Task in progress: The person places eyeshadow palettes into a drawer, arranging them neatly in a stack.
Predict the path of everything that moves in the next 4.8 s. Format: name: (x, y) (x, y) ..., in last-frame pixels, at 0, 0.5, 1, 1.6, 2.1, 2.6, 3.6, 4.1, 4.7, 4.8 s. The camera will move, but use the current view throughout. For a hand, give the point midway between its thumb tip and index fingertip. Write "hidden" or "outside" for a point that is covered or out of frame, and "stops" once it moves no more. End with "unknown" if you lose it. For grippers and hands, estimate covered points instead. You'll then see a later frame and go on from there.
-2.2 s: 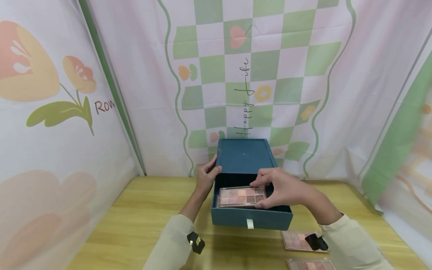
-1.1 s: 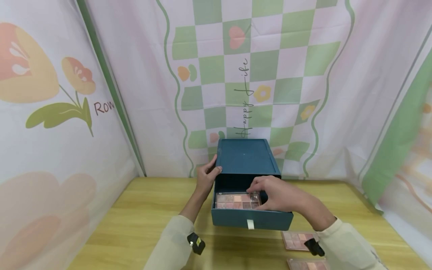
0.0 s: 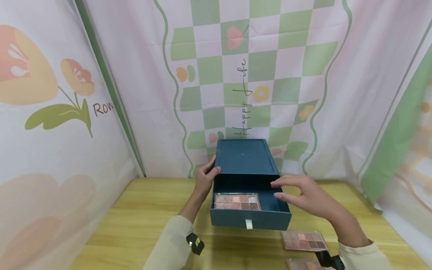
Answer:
right hand: (281, 191) (297, 191) (310, 198) (319, 218) (324, 232) (322, 239) (323, 241) (324, 240) (324, 235) (323, 234)

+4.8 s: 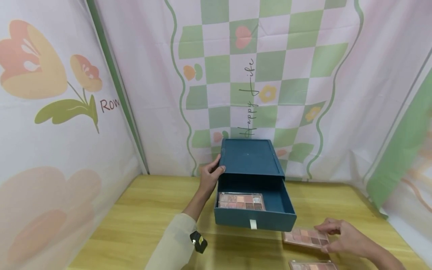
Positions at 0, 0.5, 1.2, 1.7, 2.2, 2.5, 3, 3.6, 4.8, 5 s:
pink eyeshadow palette: (306, 238) (306, 231) (306, 219) (310, 212) (313, 205) (315, 201) (317, 196) (312, 189) (268, 190) (260, 191)
right hand: (327, 237) (326, 231) (325, 219) (329, 213) (334, 207) (337, 204) (339, 198) (336, 191) (290, 193) (279, 192)

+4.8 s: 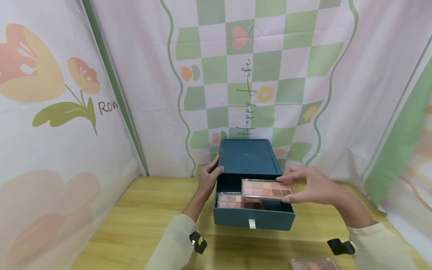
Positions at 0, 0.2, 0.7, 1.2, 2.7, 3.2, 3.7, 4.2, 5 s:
pink eyeshadow palette: (267, 189) (258, 190) (242, 198) stops
right hand: (288, 191) (278, 191) (260, 197) (261, 198) (325, 229) (332, 255) (331, 268) (330, 265) (333, 260)

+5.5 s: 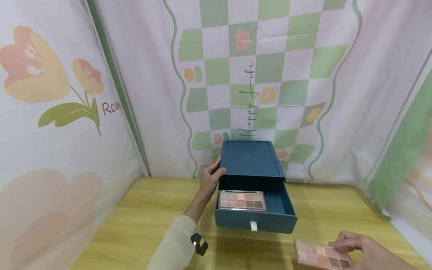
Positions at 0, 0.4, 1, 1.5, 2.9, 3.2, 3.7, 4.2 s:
pink eyeshadow palette: (323, 256) (325, 239) (327, 216) (327, 207) (259, 198) (248, 197) (242, 198) (242, 198)

